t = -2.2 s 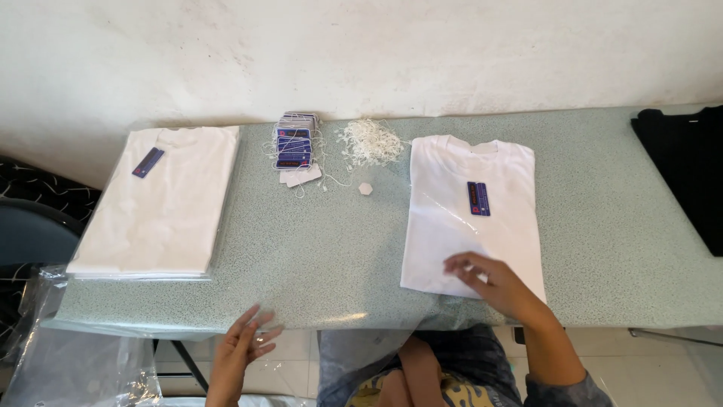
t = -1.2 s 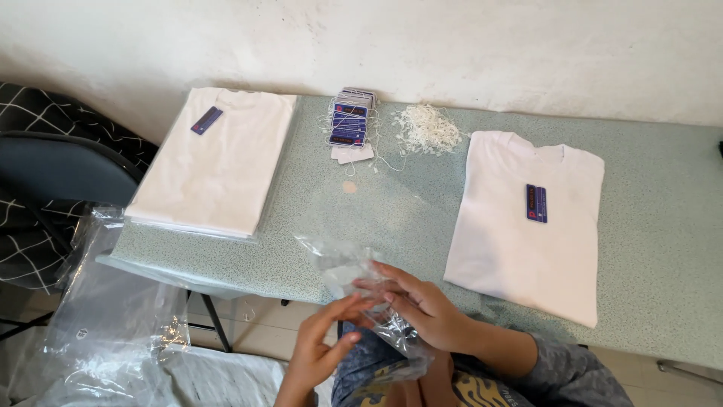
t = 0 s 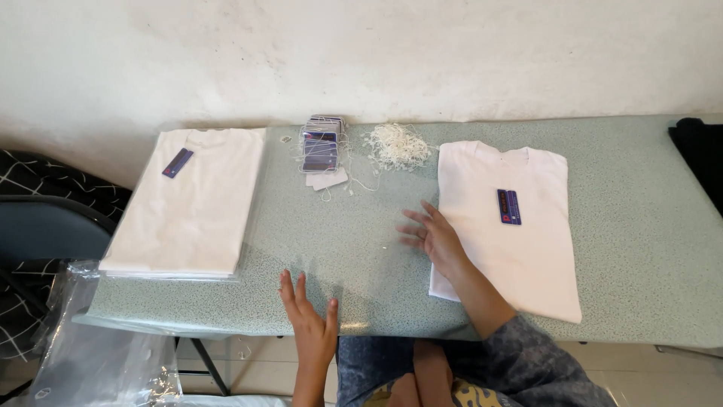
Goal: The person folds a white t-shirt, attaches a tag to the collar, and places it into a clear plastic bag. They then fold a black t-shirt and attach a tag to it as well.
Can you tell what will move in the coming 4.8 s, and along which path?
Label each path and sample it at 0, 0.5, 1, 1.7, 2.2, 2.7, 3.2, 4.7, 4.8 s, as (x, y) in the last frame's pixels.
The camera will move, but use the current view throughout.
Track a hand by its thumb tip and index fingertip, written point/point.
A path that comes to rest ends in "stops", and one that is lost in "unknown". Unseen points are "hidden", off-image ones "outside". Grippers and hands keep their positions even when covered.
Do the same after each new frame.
folded white t-shirt with tag: (505, 228) (505, 228) (533, 232) (558, 228) (572, 248) (573, 242) (541, 229) (486, 242) (484, 252)
clear plastic bag: (337, 224) (336, 228) (336, 228) (336, 228) (335, 231) (340, 231) (346, 239) (336, 252) (338, 254)
left hand: (334, 300)/(301, 275) (367, 303)/(353, 281) (372, 269)/(364, 274) (409, 271)/(388, 260) (389, 263)/(386, 256) (405, 258)/(398, 254) (385, 249)/(388, 252) (387, 241)/(390, 242) (388, 243)/(392, 244)
right hand: (418, 214)/(423, 201) (573, 272)/(596, 270) (608, 262)/(613, 243) (520, 250)/(519, 247) (549, 256)/(555, 256) (559, 226)/(584, 218) (555, 240)/(549, 220) (466, 276)/(444, 260) (461, 307)/(439, 294)

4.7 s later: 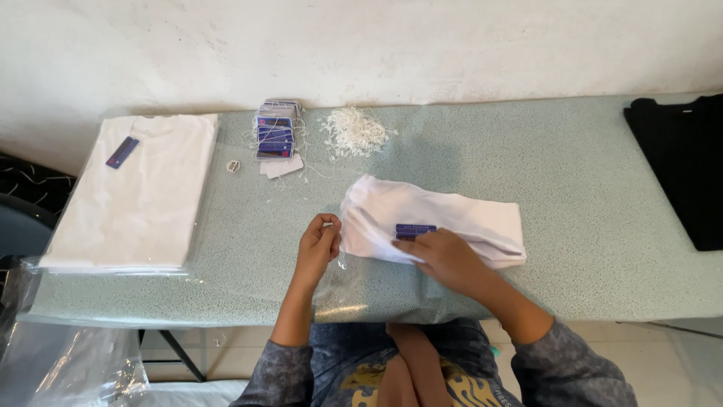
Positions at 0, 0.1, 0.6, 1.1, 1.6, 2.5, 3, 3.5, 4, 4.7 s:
folded white t-shirt with tag: (432, 224) (429, 234) (431, 249) (429, 257) (414, 252) (411, 254) (411, 254) (387, 253) (357, 252) (296, 234)
left hand: (336, 225)/(340, 226) (337, 227)/(341, 228) (351, 245)/(349, 244) (354, 244)/(354, 243) (366, 253)/(366, 247) (391, 292)/(375, 264) (364, 283)/(360, 254) (360, 286)/(361, 256) (353, 297)/(352, 260) (357, 293)/(357, 261)
right hand: (415, 258)/(394, 243) (409, 289)/(388, 276) (349, 308)/(324, 296) (408, 201)/(405, 181) (358, 186)/(379, 188) (468, 298)/(464, 260) (429, 291)/(411, 260) (396, 289)/(381, 254) (371, 291)/(358, 251) (312, 284)/(295, 248)

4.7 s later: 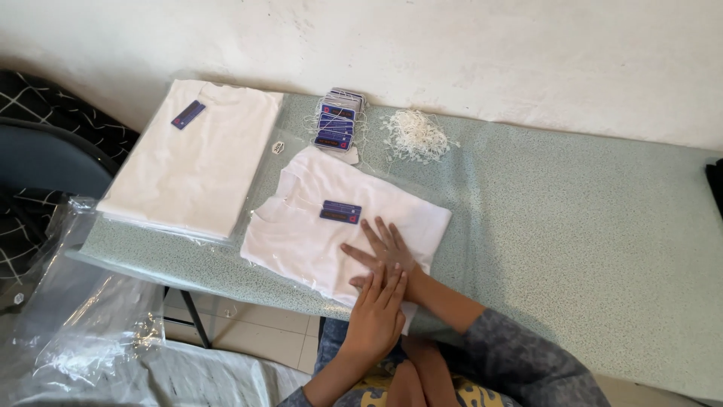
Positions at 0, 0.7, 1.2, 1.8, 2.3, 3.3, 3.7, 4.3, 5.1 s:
folded white t-shirt with tag: (346, 232) (346, 238) (391, 260) (351, 238) (353, 242) (542, 217) (478, 218) (481, 224) (481, 224)
clear plastic bag: (333, 235) (334, 245) (383, 266) (353, 249) (358, 246) (549, 226) (475, 231) (479, 232) (478, 238)
left hand: (399, 305)/(407, 272) (383, 309)/(399, 286) (431, 339)/(449, 316) (453, 372)/(456, 324) (356, 286)/(314, 241) (402, 331)/(395, 293) (410, 323)/(411, 304) (394, 313)/(402, 285) (386, 300)/(387, 301)
right hand: (352, 285)/(342, 246) (375, 287)/(363, 250) (423, 327)/(408, 294) (377, 300)/(364, 264) (483, 245)/(480, 224) (617, 219)/(599, 158) (403, 233)/(402, 201) (490, 362)/(500, 320) (539, 338)/(535, 328)

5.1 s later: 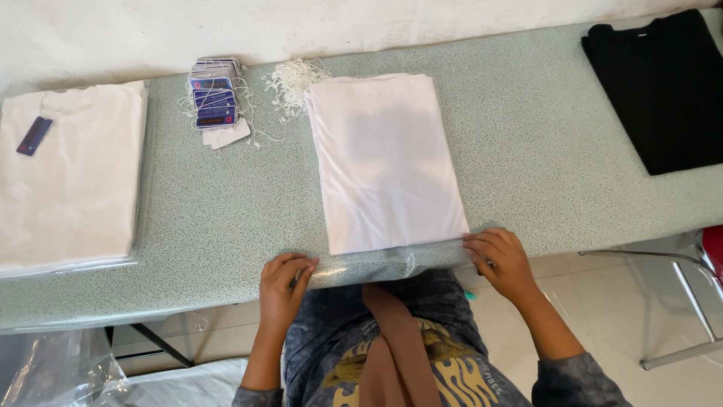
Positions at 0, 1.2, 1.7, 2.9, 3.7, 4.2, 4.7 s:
folded white t-shirt with tag: (386, 164) (386, 164) (386, 164) (386, 164) (380, 168) (400, 87) (325, 228)
clear plastic bag: (387, 176) (384, 166) (385, 165) (382, 162) (380, 169) (400, 87) (325, 228)
left hand: (314, 265)/(315, 266) (327, 236)/(317, 225) (340, 254)/(315, 230) (275, 250)/(271, 239) (410, 243)/(424, 227) (381, 45)/(398, 27) (213, 286)/(227, 268)
right hand: (466, 251)/(461, 244) (386, 235)/(378, 225) (418, 231)/(416, 226) (531, 218)/(522, 210) (533, 186)/(573, 167) (486, 227)/(475, 221) (418, 202)/(409, 182)

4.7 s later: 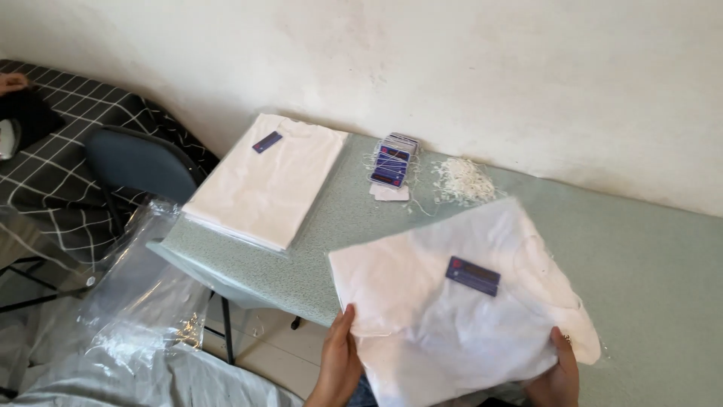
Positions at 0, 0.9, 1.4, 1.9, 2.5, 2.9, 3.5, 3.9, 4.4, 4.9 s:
folded white t-shirt with tag: (461, 308) (296, 185) (271, 175) stops
clear plastic bag: (461, 308) (294, 184) (271, 176) stops
left hand: (350, 308)/(355, 298) (220, 229)/(209, 220) (232, 206)/(204, 212) (271, 212)/(235, 211) (297, 189)/(258, 171) (298, 204)/(262, 187) (499, 339)/(498, 303) stops
right hand: (556, 327)/(546, 304) (353, 116)/(348, 115) (340, 214)/(345, 191) (343, 215)/(344, 191) (387, 360)/(363, 331) (394, 353)/(385, 334) (546, 321)/(561, 301) stops

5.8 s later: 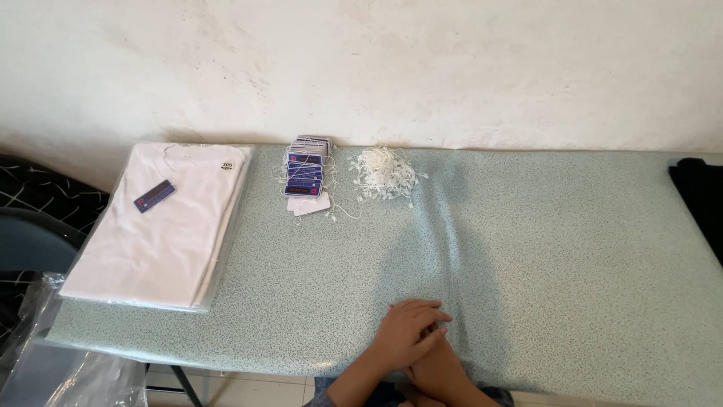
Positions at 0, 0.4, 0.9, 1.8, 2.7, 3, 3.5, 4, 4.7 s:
folded black t-shirt: (703, 201) (703, 201) (703, 201) (703, 201) (703, 201) (703, 201) (703, 201) outside (539, 281)
left hand: (443, 328)/(448, 322) (443, 330)/(449, 321) (443, 331)/(448, 323) (329, 309)/(311, 282) (285, 400)/(274, 380) outside (323, 399)/(323, 387) (408, 309)/(405, 282) (407, 309)/(406, 285)
right hand: (396, 345)/(390, 307) (397, 346)/(391, 306) (399, 347)/(392, 308) (398, 346)/(381, 321) (365, 315)/(372, 314) (367, 314)/(374, 314) (433, 337)/(436, 317) outside (477, 309)/(472, 277)

